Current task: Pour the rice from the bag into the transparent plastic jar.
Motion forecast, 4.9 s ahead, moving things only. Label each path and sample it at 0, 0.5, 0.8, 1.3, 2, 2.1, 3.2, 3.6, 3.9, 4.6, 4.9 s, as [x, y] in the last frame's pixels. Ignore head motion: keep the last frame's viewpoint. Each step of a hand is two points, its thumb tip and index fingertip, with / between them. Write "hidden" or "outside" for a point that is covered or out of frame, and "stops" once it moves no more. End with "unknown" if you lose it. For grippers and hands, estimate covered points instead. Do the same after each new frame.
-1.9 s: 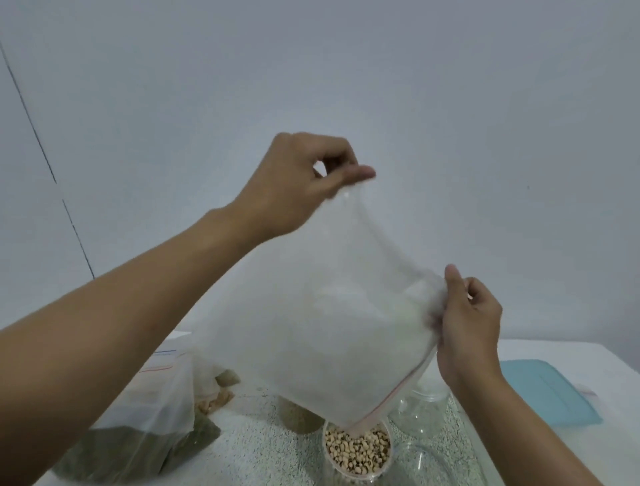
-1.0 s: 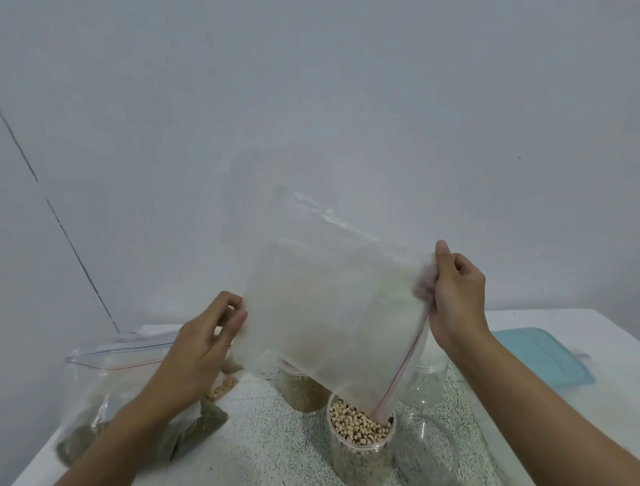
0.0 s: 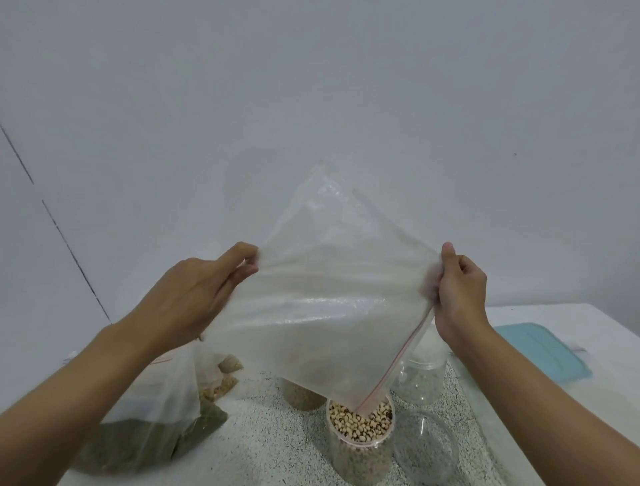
empty clear zip bag: [330, 296] [332, 278] [335, 290] [325, 303] [321, 314] [322, 320] [338, 350] [481, 330] [555, 352] [582, 392] [568, 407]
left hand: [251, 266]/[249, 260] [290, 229]/[285, 233] [300, 230]/[296, 240] [288, 220]/[288, 226] [273, 223]/[272, 232] [262, 247]/[262, 250] [368, 219]/[370, 241] [488, 205]/[475, 227] [510, 218]/[502, 242] [474, 287]/[481, 301] [491, 318]/[504, 336]
right hand: [447, 245]/[449, 272] [442, 248]/[447, 275] [444, 251]/[450, 277] [446, 252]/[450, 278] [443, 251]/[447, 278] [433, 236]/[441, 265] [371, 227]/[357, 232] [505, 265]/[511, 255] [560, 298]/[559, 294] [600, 298]/[582, 301] [574, 327]/[573, 330]

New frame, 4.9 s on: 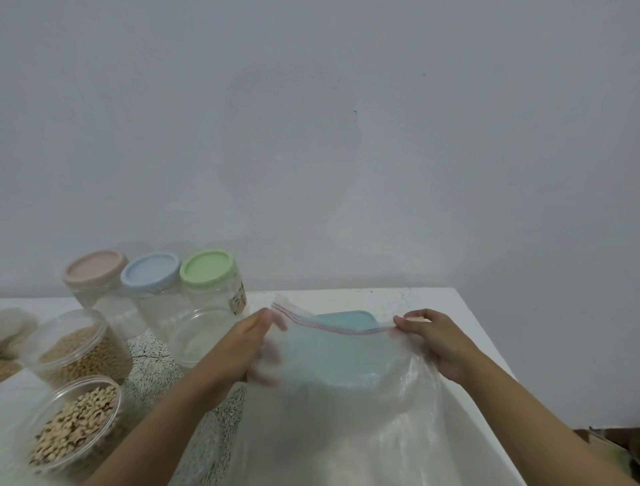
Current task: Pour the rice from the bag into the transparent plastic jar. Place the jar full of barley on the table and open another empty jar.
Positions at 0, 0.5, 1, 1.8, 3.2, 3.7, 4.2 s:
empty clear zip bag: [340, 411] [348, 432] [350, 437] [352, 426] [339, 420] stops
rectangular container with teal lid: [335, 346] [335, 346] [335, 346] [318, 273] [328, 353] stops
clear round jar lid: [195, 451] [195, 451] [195, 451] [195, 451] [195, 451] [195, 451] [180, 448]
left hand: [273, 310]/[285, 332] [274, 349]/[290, 353] [285, 354]/[299, 346] [260, 259]/[257, 269] [230, 327]/[236, 326] [43, 385]/[59, 367] [38, 463]/[85, 378]
right hand: [390, 319]/[396, 321] [389, 317]/[390, 329] [386, 320]/[391, 331] [376, 323]/[386, 326] [314, 316]/[313, 321] [150, 419]/[158, 397] [162, 446]/[158, 417]

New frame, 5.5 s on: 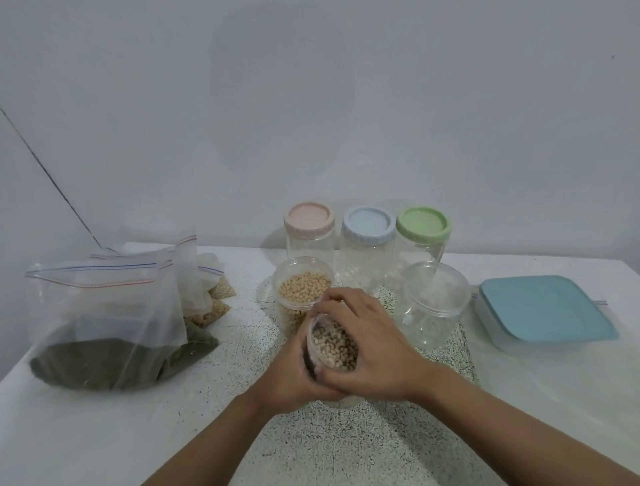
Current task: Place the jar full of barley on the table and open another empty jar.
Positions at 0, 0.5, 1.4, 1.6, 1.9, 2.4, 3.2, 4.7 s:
left hand: [345, 391]/[332, 310] [352, 399]/[337, 328] [349, 400]/[337, 327] [348, 399]/[338, 327] [347, 401]/[338, 326] [348, 400]/[337, 323] [350, 403]/[338, 327] [350, 406]/[340, 329]
right hand: [314, 367]/[309, 307] [335, 384]/[300, 341] [328, 383]/[305, 324] [306, 367]/[325, 307] [320, 375]/[314, 318] [306, 369]/[322, 312] [328, 382]/[311, 306] [318, 379]/[307, 324]

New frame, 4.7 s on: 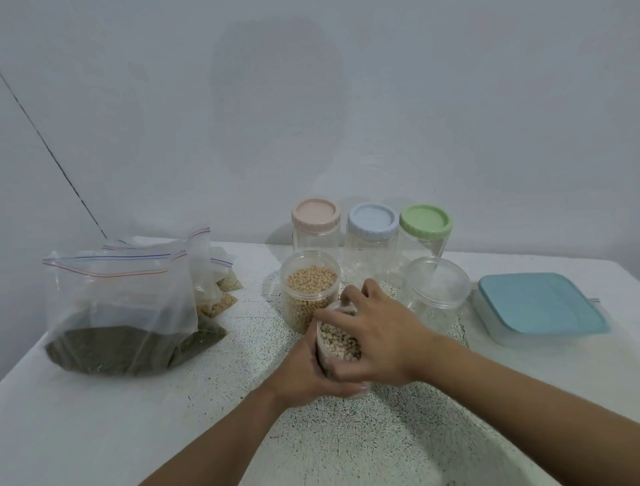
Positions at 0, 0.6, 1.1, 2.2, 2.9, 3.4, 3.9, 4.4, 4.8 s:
clear jar of barley: [342, 351] [359, 344] [372, 335] [372, 296] [371, 291] stops
clear round jar lid: [345, 334] [360, 328] [373, 319] [372, 281] stops
empty clear plastic jar: [433, 298] [433, 298] [433, 298] [433, 298] [436, 299] [437, 322] [372, 366] [314, 363] [309, 365]
clear round jar lid: [437, 281] [437, 281] [437, 281] [437, 281] [436, 280] [436, 298] [370, 345] [313, 342] [308, 343]
left hand: [355, 391]/[344, 319] [368, 395]/[349, 316] [348, 353]/[355, 331] [350, 313]/[355, 313] [422, 287]/[431, 295] [436, 301]/[447, 312] [348, 317]/[363, 336] [270, 343]/[288, 333] [294, 388]/[308, 322]
right hand: [325, 362]/[314, 312] [337, 361]/[361, 294] [374, 358]/[387, 322] [368, 300]/[373, 296] [437, 268]/[439, 255] [433, 293]/[439, 269] [360, 322]/[366, 303] [294, 319]/[310, 313] [265, 342]/[280, 313]

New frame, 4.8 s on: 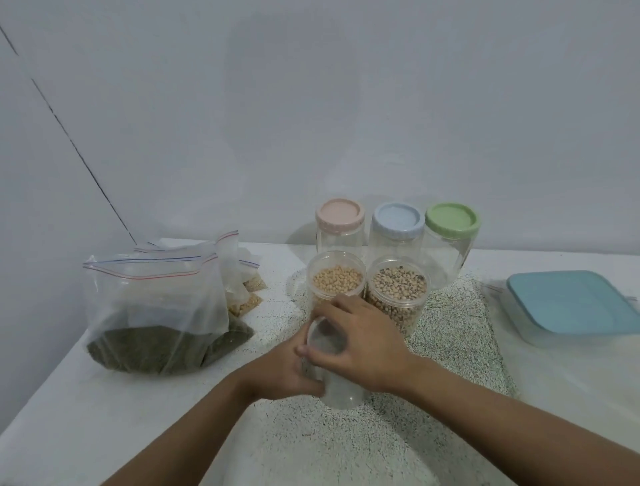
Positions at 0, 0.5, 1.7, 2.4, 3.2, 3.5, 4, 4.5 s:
empty clear plastic jar: [338, 365] [333, 360] [338, 358] [336, 356] [335, 355] [336, 353] [353, 356] [377, 363]
clear round jar lid: [337, 344] [333, 338] [336, 338] [335, 335] [335, 337] [335, 335] [393, 295] [439, 372]
left hand: [326, 387]/[336, 322] [345, 379]/[353, 330] [348, 381]/[345, 339] [350, 385]/[349, 340] [349, 382]/[347, 336] [347, 384]/[351, 331] [362, 393]/[345, 318] [385, 408]/[363, 318]
right hand: [298, 343]/[309, 313] [299, 352]/[303, 318] [301, 344]/[311, 313] [304, 363]/[299, 323] [305, 356]/[304, 313] [313, 374]/[297, 324] [382, 286]/[362, 260] [441, 356]/[423, 339]

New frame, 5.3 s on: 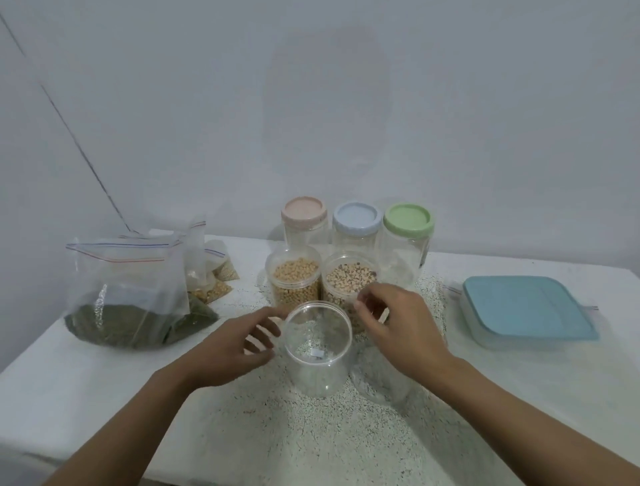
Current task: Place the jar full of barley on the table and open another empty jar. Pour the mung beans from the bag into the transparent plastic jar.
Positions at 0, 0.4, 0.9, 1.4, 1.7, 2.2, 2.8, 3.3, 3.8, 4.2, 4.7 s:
zip bag of mung beans: [128, 298] [128, 298] [128, 298] [116, 292] [104, 288] [81, 283] [165, 304] [197, 321] [204, 328] [202, 308] [188, 306]
left hand: [276, 353]/[291, 316] [177, 298]/[178, 298] [116, 256]/[128, 244] [133, 263]/[147, 225] [124, 261]/[120, 252] [110, 245]/[105, 247] [189, 226]/[187, 241] [204, 248]/[222, 260] [211, 254]/[224, 272] [159, 247]/[154, 265] [156, 256]/[153, 277]
right hand: [356, 301]/[355, 307] [239, 271]/[243, 282] [148, 243]/[161, 222] [150, 248]/[157, 234] [131, 242]/[140, 247] [140, 232]/[147, 236] [205, 203]/[236, 189] [203, 250]/[217, 244] [203, 276]/[216, 264] [255, 258]/[245, 239] [201, 253]/[220, 256]

